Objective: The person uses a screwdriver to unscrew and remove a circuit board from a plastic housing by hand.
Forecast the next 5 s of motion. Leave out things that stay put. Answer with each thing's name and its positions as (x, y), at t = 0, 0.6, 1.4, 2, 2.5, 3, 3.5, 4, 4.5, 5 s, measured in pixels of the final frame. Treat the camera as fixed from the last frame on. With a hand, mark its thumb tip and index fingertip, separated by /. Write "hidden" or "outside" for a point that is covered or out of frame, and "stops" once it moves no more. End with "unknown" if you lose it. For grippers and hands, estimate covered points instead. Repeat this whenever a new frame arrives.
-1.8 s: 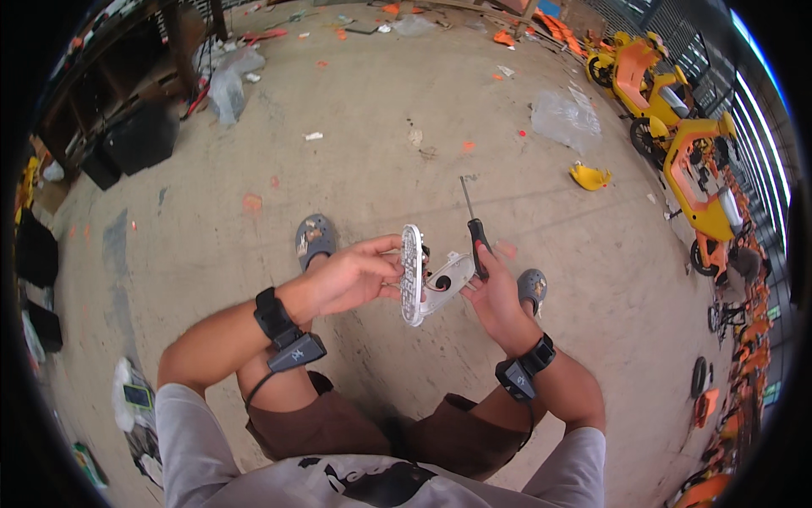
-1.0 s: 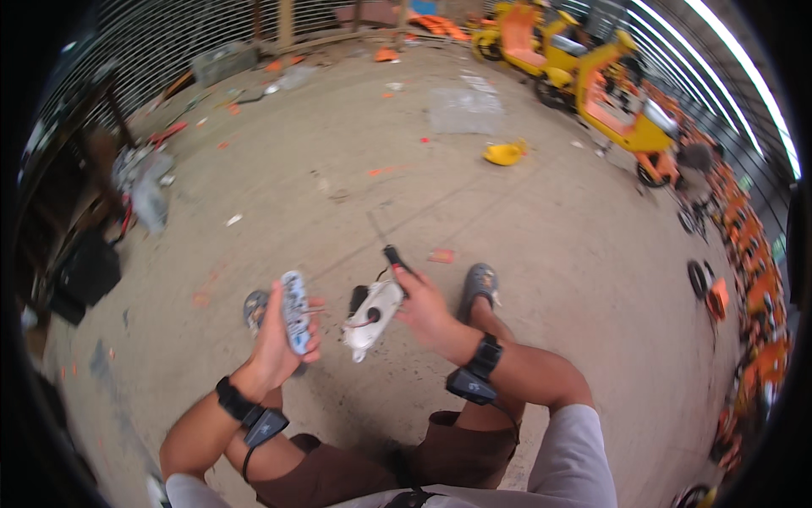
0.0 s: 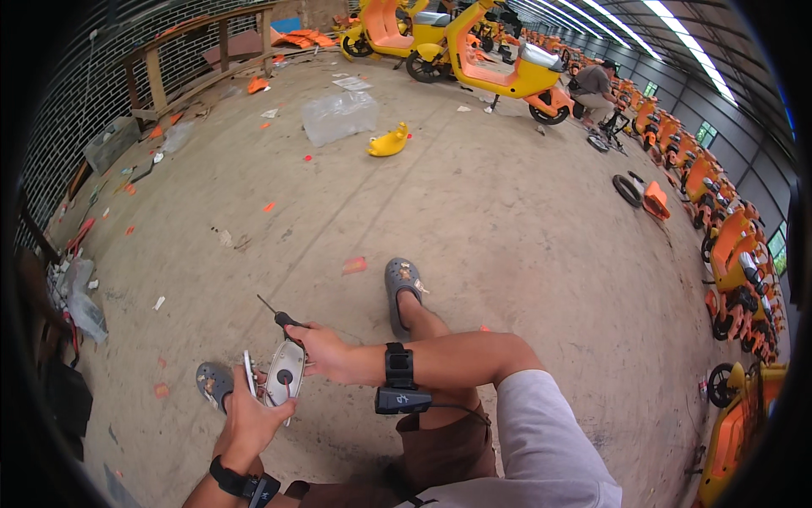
black-handled screwdriver: (283, 320) (273, 331) (305, 297) (282, 338) (292, 328) (306, 312) (313, 299) (319, 291) (297, 308) (282, 324)
oval LED circuit board with chrome reflector: (250, 377) (257, 382) (226, 371) (223, 373) (229, 371) (222, 368) (216, 368) (216, 367) (218, 368) (240, 371)
white oval plastic housing: (284, 373) (277, 383) (263, 367) (256, 366) (263, 361) (261, 350) (257, 349) (255, 348) (259, 354) (273, 361)
left hand: (290, 404)/(257, 378) (292, 409)/(258, 380) (269, 401)/(242, 349) (271, 398)/(235, 344) (276, 391)/(235, 347) (273, 383)/(230, 347) (268, 380)/(223, 347) (269, 377)/(222, 346) (267, 386)/(234, 359) (287, 395)/(254, 371)
right hand: (287, 324)/(286, 333) (279, 329)/(274, 344) (312, 324)/(299, 322) (276, 372)/(272, 369) (284, 363)/(282, 358) (293, 347)/(289, 338) (299, 334)/(298, 325) (306, 326)/(305, 317) (283, 346)/(281, 326) (278, 373)/(278, 358)

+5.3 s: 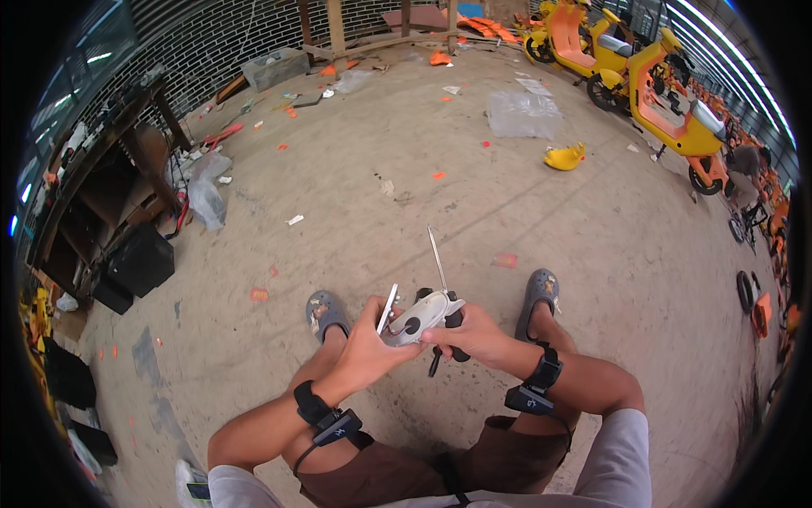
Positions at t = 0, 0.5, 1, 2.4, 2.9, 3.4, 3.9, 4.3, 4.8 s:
black-handled screwdriver: (448, 295) (454, 294) (463, 292) (467, 291) (467, 292) (477, 285) stops
oval LED circuit board with chrome reflector: (387, 310) (383, 307) (372, 306) (366, 288) (410, 318) (413, 317) stops
white oval plastic housing: (421, 317) (418, 314) (415, 311) (380, 283) (419, 309) stops
left hand: (427, 346)/(396, 316) (424, 341)/(393, 309) (418, 336)/(388, 308) (386, 310)/(364, 278) (411, 344)/(404, 297) (411, 338)/(394, 299) (404, 340)/(400, 317) (404, 338)/(401, 319) (405, 343)/(402, 324)
right hand: (423, 337)/(426, 324) (432, 328)/(432, 321) (439, 326)/(439, 310) (444, 318)/(449, 309) (440, 319)/(435, 308) (446, 311)/(446, 300) (448, 310)/(446, 295) (448, 310)/(445, 298) (449, 313)/(444, 302)

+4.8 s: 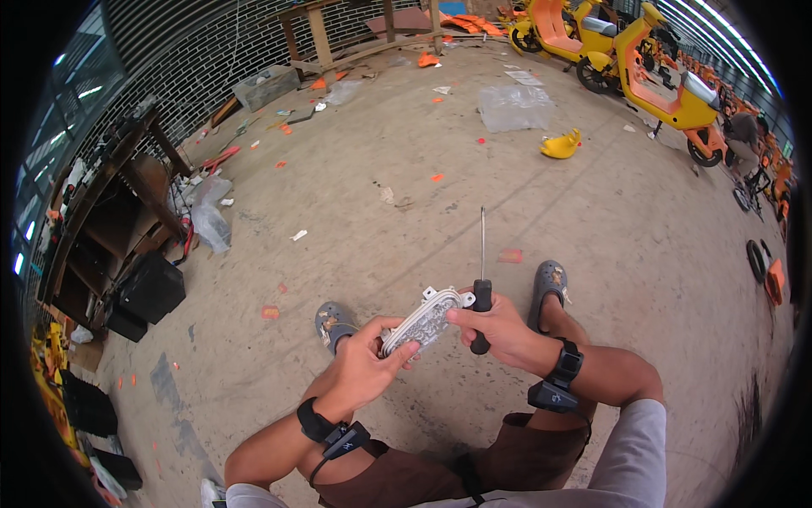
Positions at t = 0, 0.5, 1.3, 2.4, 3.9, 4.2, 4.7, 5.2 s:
black-handled screwdriver: (482, 283) (488, 282) (473, 288) (470, 291) (454, 293) (458, 293) (470, 289) (479, 279)
oval LED circuit board with chrome reflector: (421, 324) (427, 328) (427, 339) (427, 344) (415, 343) (420, 344) (437, 343) (445, 327)
white oval plastic housing: (425, 319) (432, 323) (430, 340) (431, 345) (418, 344) (423, 346) (440, 345) (446, 330)
left hand: (411, 348)/(407, 329) (414, 347)/(407, 331) (423, 352)/(422, 332) (428, 347)/(428, 337) (416, 363)/(415, 335) (421, 367)/(418, 337) (444, 369)/(437, 333) (452, 371)/(449, 323)
right hand: (451, 314)/(447, 304) (450, 314)/(451, 306) (442, 316)/(444, 314) (438, 320)/(447, 319) (424, 312)/(431, 321) (428, 315)/(434, 321) (447, 308)/(451, 317) (458, 298)/(459, 302)

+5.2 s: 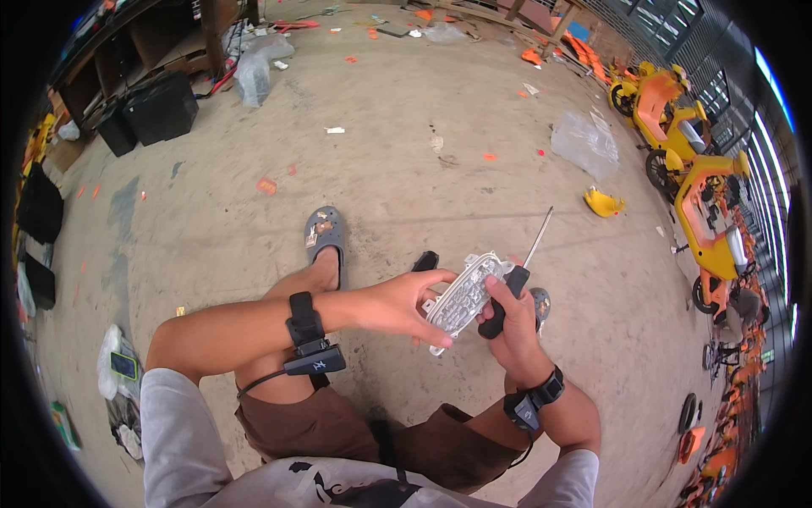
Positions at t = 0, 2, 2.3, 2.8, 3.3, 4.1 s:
black-handled screwdriver: (520, 271) (524, 276) (524, 277) (503, 278) stops
oval LED circuit board with chrome reflector: (464, 296) (462, 290) (462, 291) (442, 303) stops
white oval plastic housing: (463, 298) (464, 291) (465, 292) (445, 304) stops
left hand: (452, 341)/(466, 294) (445, 320)/(461, 288) (449, 322)/(462, 294) (439, 301)/(440, 288) stops
right hand: (492, 276)/(488, 280) (489, 280)/(486, 286) (487, 283)/(487, 288) (461, 291)/(462, 291) (483, 278)/(467, 291) (473, 283)/(464, 293)

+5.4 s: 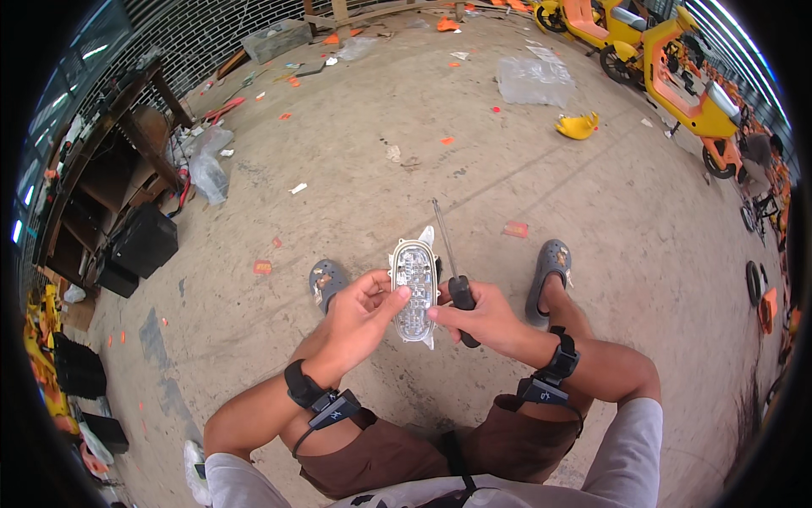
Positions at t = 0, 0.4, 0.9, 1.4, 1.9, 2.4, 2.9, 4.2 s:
left hand: (405, 290)/(406, 279) (413, 304)/(413, 280) (407, 306)/(410, 278) (411, 307)/(408, 282) (405, 294)/(406, 287) (403, 287)/(402, 289) (402, 295)/(399, 292) (398, 289)/(399, 294)

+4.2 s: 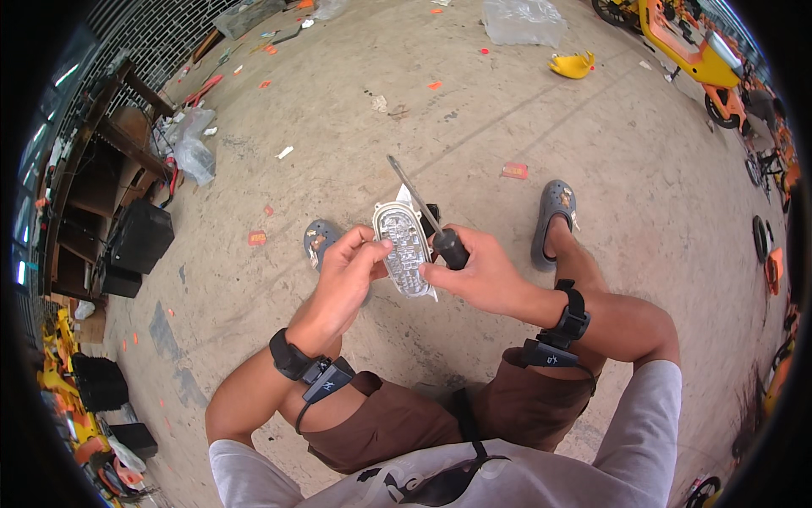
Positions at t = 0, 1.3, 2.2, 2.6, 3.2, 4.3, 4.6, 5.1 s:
left hand: (386, 243)/(388, 248) (385, 251)/(394, 240) (384, 247)/(392, 245) (384, 250)/(392, 247) (387, 255)/(392, 244) (389, 268)/(399, 237) (391, 272)/(400, 235) (389, 275)/(399, 236)

